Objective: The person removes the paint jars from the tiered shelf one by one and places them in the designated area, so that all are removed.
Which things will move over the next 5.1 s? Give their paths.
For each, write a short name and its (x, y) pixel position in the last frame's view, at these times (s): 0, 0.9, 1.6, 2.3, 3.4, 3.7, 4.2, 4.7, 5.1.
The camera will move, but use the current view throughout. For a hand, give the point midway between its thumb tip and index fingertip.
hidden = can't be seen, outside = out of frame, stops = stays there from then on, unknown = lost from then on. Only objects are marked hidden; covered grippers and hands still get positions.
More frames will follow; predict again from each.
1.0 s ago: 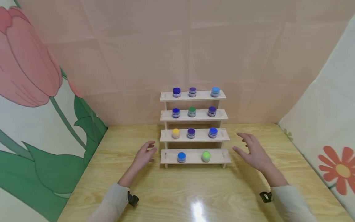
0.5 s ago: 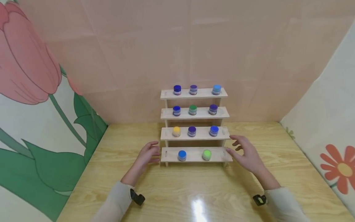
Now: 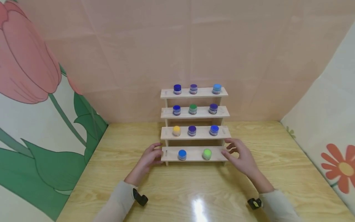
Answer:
light green paint jar: (207, 154) (207, 154) (207, 154) (207, 154) (224, 150) (230, 149) (238, 145) (241, 139) (240, 137)
right hand: (230, 146) (221, 151) (215, 154) (213, 154) (230, 150) (236, 148) (243, 144) (247, 138) (246, 135)

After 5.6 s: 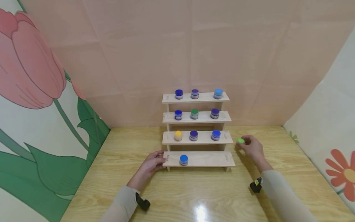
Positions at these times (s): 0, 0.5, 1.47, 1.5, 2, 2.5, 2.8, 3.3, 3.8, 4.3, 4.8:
right hand: (246, 140) (246, 141) (249, 141) (249, 141) (230, 148) (213, 154) (207, 156) (198, 157) (193, 159) stops

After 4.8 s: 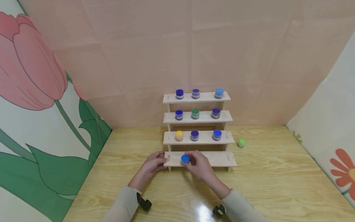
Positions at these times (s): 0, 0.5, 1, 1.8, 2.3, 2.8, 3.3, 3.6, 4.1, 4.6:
medium blue paint jar: (185, 160) (194, 158) (209, 158) (232, 155) (241, 150) (249, 142) (253, 139) (255, 138) (258, 139) (257, 141)
right hand: (191, 160) (200, 159) (215, 158) (238, 154) (249, 149) (255, 141) (259, 137) (262, 137) stops

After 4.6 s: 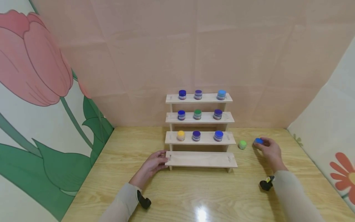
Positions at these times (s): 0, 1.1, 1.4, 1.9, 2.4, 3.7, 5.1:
royal blue paint jar: (219, 136) (219, 136) (219, 136) (219, 136) (219, 136) (218, 135) (248, 136)
right hand: (265, 140) (260, 132) (254, 129) (243, 130) (235, 131) (224, 133) (253, 134)

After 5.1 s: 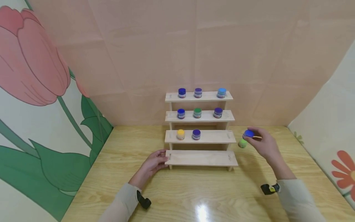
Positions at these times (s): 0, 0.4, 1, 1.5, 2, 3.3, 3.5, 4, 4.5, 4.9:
royal blue paint jar: (248, 135) (257, 137) (264, 139) (268, 141) stops
right hand: (253, 133) (262, 134) (268, 137) (273, 138) (275, 139) (277, 138) (274, 135) (260, 132) (240, 133) (225, 133)

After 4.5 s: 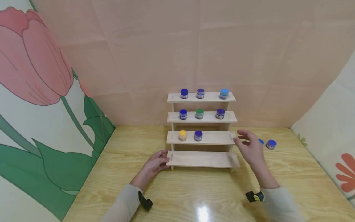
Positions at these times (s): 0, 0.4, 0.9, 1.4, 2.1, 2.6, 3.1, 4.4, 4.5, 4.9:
dark purple paint jar: (198, 135) (198, 135) (198, 135) (198, 135) (198, 135) (200, 135) (209, 136) (248, 141) (250, 142) (251, 146)
right hand: (242, 134) (228, 134) (215, 136) (209, 136) (204, 133) (205, 134) (215, 136) (254, 140) (256, 141) (257, 145)

